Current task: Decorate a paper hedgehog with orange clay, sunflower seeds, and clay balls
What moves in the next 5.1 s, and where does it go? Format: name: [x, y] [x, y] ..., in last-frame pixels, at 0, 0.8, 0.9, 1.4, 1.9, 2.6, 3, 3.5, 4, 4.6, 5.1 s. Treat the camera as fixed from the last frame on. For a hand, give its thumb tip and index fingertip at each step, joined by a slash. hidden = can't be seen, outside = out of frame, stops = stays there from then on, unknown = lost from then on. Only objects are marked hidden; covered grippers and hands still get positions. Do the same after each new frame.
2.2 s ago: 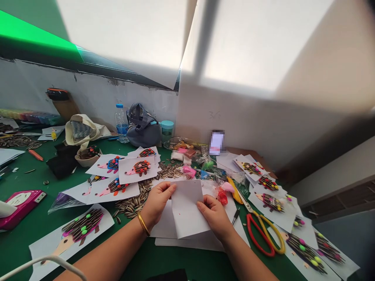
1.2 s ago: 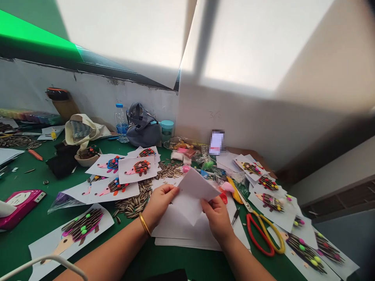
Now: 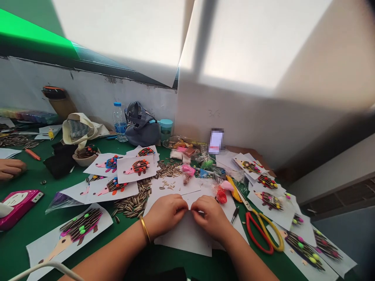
small white paper sheet: [187, 232] [185, 211] [186, 210] [188, 215] [201, 195] [184, 190] [180, 186] [179, 185] [177, 183] [172, 180] [172, 180]
red and yellow scissors: [258, 223] [258, 223] [258, 223] [258, 223] [258, 223] [256, 222] [244, 226] [241, 224] [268, 235] [222, 249] [220, 250]
left hand: [183, 210]/[187, 213] [177, 191]/[178, 195] [177, 191]/[178, 194] [180, 194]/[181, 197] [184, 194]/[186, 184] [184, 193]/[185, 186] [180, 189]/[180, 180] [179, 188]/[179, 180] [177, 186]/[176, 178] [171, 181]/[172, 173] [171, 181]/[172, 174]
right hand: [195, 211]/[192, 214] [210, 203]/[209, 206] [212, 201]/[211, 204] [204, 207]/[200, 205] [222, 200]/[215, 195] [263, 231]/[257, 215] [271, 226]/[264, 210] [242, 231]/[244, 212] [259, 239]/[254, 228] [235, 262]/[211, 241] [231, 258]/[209, 241]

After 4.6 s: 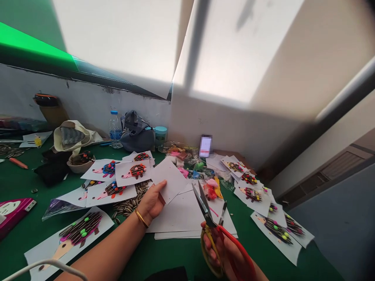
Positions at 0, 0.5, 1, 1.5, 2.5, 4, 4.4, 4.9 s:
red and yellow scissors: [214, 233] [213, 234] [214, 234] [213, 234] [213, 234] [198, 226] stops
left hand: [168, 181]/[168, 175] [169, 182]/[168, 176] [169, 182]/[169, 176] [169, 182]/[169, 176] [169, 182]/[168, 176] [162, 178]/[160, 173] [163, 177]/[161, 174] [165, 178]/[164, 173]
right hand: [225, 239]/[205, 228] [221, 237]/[203, 229] [221, 237]/[204, 229] [220, 238]/[204, 228] [221, 239]/[204, 229] [209, 218]/[185, 218] [213, 216]/[188, 219] [214, 215]/[188, 220]

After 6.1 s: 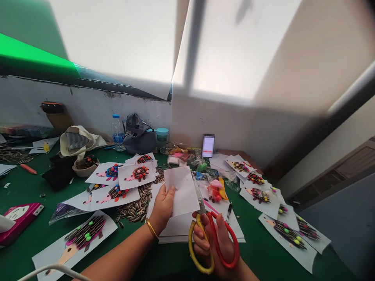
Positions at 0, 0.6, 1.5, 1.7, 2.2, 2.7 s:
small white paper sheet: [182, 190] [186, 195] [184, 193] [186, 196] [192, 194] [189, 210]
red and yellow scissors: [207, 224] [210, 220] [242, 210] [240, 214] [236, 213] [236, 213]
left hand: [176, 186]/[176, 181] [181, 190]/[181, 187] [179, 188]/[178, 184] [180, 191]/[180, 185] [184, 193]/[185, 188] [176, 202]/[179, 199]
right hand: [218, 212]/[198, 218] [219, 209]/[204, 219] [237, 211]/[239, 204] [242, 216]/[243, 209] [205, 203]/[203, 199] [217, 169]/[215, 169]

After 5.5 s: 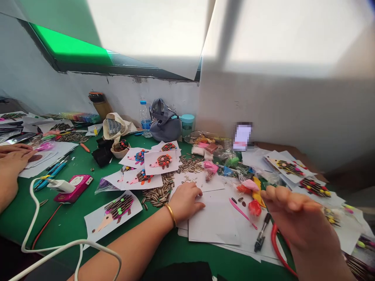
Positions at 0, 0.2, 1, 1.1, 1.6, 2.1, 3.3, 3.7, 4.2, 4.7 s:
small white paper sheet: [212, 219] [212, 218] [212, 214] [214, 212] [215, 207] [215, 212] stops
left hand: [205, 207]/[202, 198] [204, 213]/[201, 199] [203, 200]/[204, 200] [205, 199]/[205, 199] [201, 195]/[202, 188] [201, 199]/[202, 195] [202, 199]/[202, 194] [202, 195]/[200, 196] [200, 195]/[197, 197] [200, 201]/[200, 195]

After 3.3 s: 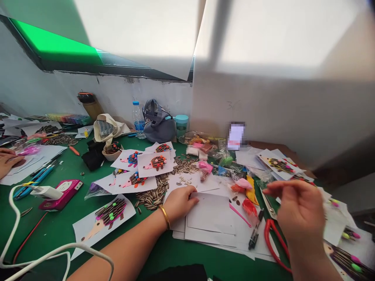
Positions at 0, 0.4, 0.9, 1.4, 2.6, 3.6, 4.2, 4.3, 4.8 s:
black pen: [256, 230] [256, 230] [256, 230] [255, 237] [253, 205] [244, 200] [238, 217] [229, 218] [233, 211]
bag of orange-red clay: [249, 208] [249, 208] [249, 208] [249, 208] [215, 193] [203, 185] stops
left hand: [196, 200]/[197, 195] [196, 197]/[195, 197] [195, 196]/[191, 198] [195, 202]/[195, 196] [207, 228]/[216, 216] [211, 230]/[217, 211] [199, 224]/[204, 199] [199, 223]/[204, 199] [205, 210]/[208, 199]

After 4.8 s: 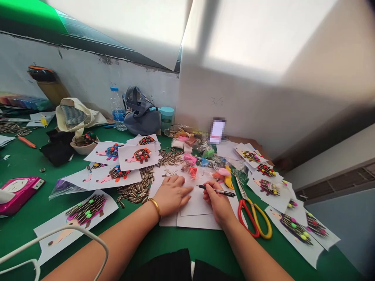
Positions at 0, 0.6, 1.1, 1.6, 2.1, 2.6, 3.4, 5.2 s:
black pen: [217, 190] [215, 193] [202, 200] [203, 201] [203, 201] [202, 202] [206, 200] [209, 200]
left hand: [189, 199]/[192, 189] [187, 203]/[189, 190] [183, 212]/[188, 188] stops
right hand: [207, 184]/[205, 185] [205, 187]/[203, 188] [192, 197]/[193, 200] [192, 198]/[193, 201] [193, 198]/[193, 202] [193, 200]/[193, 203] [198, 197]/[197, 199] [199, 197]/[197, 199]

